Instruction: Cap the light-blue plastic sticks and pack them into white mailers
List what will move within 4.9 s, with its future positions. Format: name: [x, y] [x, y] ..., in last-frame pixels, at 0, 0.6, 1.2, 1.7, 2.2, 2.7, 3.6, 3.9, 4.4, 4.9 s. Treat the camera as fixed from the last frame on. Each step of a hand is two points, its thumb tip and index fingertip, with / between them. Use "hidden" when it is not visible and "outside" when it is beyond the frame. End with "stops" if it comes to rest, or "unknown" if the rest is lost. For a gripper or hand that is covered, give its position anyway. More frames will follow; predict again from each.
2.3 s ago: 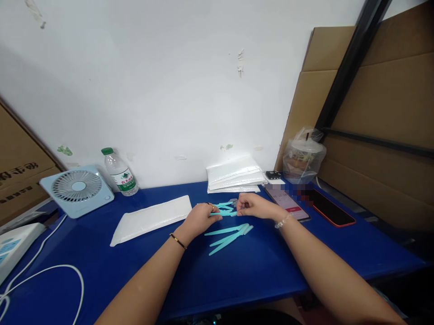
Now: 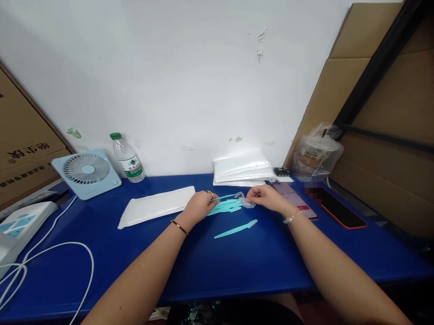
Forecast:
light-blue plastic stick: [236, 229] [228, 207] [221, 198] [217, 200] [213, 194] hidden hidden hidden hidden hidden
left hand: [220, 201]/[220, 203] [230, 209]/[231, 206] [219, 198]/[220, 200] [219, 199]/[221, 201] [212, 194]/[217, 194] [229, 215]/[234, 212] [213, 203]/[212, 207] [214, 201]/[213, 205] [216, 201]/[214, 205] [220, 205]/[218, 201]
right hand: [246, 201]/[248, 202] [241, 213]/[243, 213] [247, 189]/[244, 190] [243, 193]/[241, 192] [246, 190]/[243, 188] [245, 198]/[239, 198] [243, 198]/[241, 201] [239, 199]/[236, 202] [237, 199]/[233, 202] [253, 194]/[248, 195]

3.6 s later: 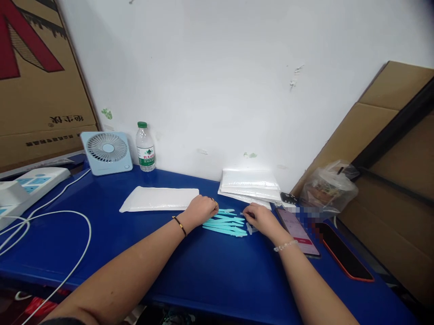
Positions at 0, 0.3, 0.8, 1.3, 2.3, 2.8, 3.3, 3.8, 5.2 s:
left hand: [215, 209]/[213, 214] [216, 209]/[215, 212] [219, 208]/[216, 212] [222, 213]/[221, 210] [220, 214]/[219, 216] [221, 214]/[220, 215] [219, 213]/[219, 207] [220, 217]/[218, 218] [225, 224]/[221, 224]
right hand: [246, 213]/[243, 216] [242, 213]/[238, 215] [240, 212]/[236, 215] [257, 212]/[252, 212] [250, 217]/[250, 218] [245, 216]/[246, 217] [260, 222]/[259, 219] [255, 213]/[258, 211] [263, 218]/[261, 217]

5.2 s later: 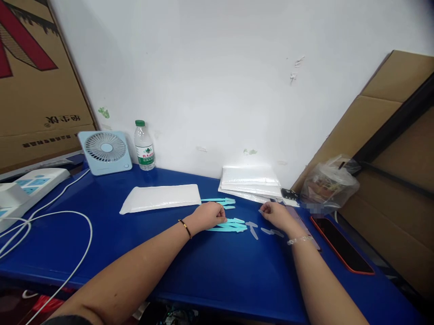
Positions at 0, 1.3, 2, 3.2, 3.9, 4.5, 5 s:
light-blue plastic stick: hidden hidden hidden [224, 227] [224, 227] [226, 219] [227, 214]
left hand: [226, 221]/[222, 221] [225, 218]/[223, 211] [224, 211]/[221, 212] [224, 213]/[221, 215] [222, 210]/[220, 213] [224, 220]/[221, 219] [224, 215]/[221, 215]
right hand: [263, 214]/[262, 213] [254, 224]/[252, 222] [248, 213]/[247, 215] [248, 219]/[247, 221] [254, 216]/[252, 216] [253, 211]/[252, 210] [246, 214]/[244, 211]

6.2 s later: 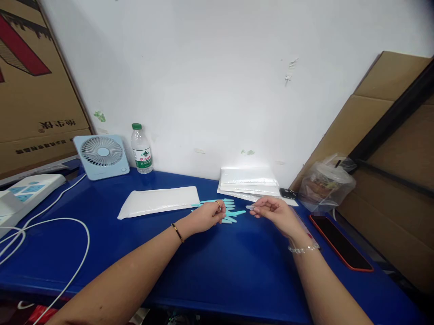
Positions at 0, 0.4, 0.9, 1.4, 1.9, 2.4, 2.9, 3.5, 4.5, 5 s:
white bubble mailer: [159, 201] [159, 201] [159, 201] [159, 201] [159, 201] [159, 201] [159, 201] [159, 201] [159, 201] [173, 266]
bunch of light-blue plastic sticks: [227, 207] [227, 207] [227, 207] [227, 207] [224, 212] [225, 220] [220, 211] [211, 218] [261, 209] [258, 218]
clear plastic cap: [251, 208] [247, 208] [249, 203] [237, 214] hidden hidden hidden hidden hidden hidden
left hand: [226, 214]/[225, 217] [225, 212]/[224, 211] [225, 210]/[222, 210] [227, 213]/[224, 215] [222, 221]/[221, 206] [221, 221]/[220, 215] [225, 216]/[224, 213] [236, 219]/[227, 221] [189, 212]/[193, 179] [167, 242]/[180, 227]
right hand: [257, 209]/[257, 207] [253, 211]/[253, 212] [254, 208]/[252, 205] [243, 215]/[239, 217] [238, 222]/[234, 216] [232, 224]/[228, 216] [234, 215]/[228, 207] [223, 202]/[225, 176] [243, 193]/[243, 197] [235, 200]/[235, 202]

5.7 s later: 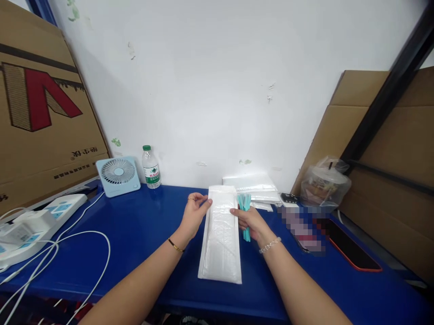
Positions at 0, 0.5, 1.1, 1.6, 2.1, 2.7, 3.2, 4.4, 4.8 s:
white bubble mailer: [221, 235] [228, 235] [220, 242] [221, 233] [225, 253] [223, 247] [229, 207] [196, 193] [191, 191]
bunch of light-blue plastic sticks: [245, 214] [251, 203] [248, 167] [239, 166] [230, 181] [228, 191] hidden hidden hidden
left hand: [207, 197]/[202, 195] [219, 203]/[236, 210] [226, 219]/[242, 210] [226, 226]/[244, 212] [224, 218]/[242, 216] [224, 216]/[239, 211] [227, 210]/[234, 204] unknown
right hand: [232, 209]/[240, 213] [235, 205]/[238, 199] [243, 153]/[243, 159] [235, 149]/[231, 157] [221, 184]/[218, 186] [228, 188]/[231, 193] [238, 173]/[240, 175] [217, 194]/[219, 193] [269, 181]/[277, 180]

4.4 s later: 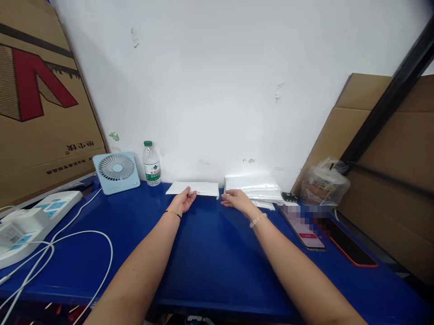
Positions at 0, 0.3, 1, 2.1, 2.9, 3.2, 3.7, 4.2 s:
white bubble mailer: [251, 183] [251, 184] [228, 200] [214, 177] [183, 215] [180, 216] stops
bunch of light-blue plastic sticks: hidden hidden hidden [237, 215] [236, 231] [239, 232] stops
right hand: [223, 193]/[224, 192] [273, 181]/[280, 180] [248, 207]/[243, 203] [237, 200]/[237, 207] [243, 210]/[247, 221] [246, 203]/[249, 213] [260, 203]/[266, 214] [252, 219]/[254, 219]

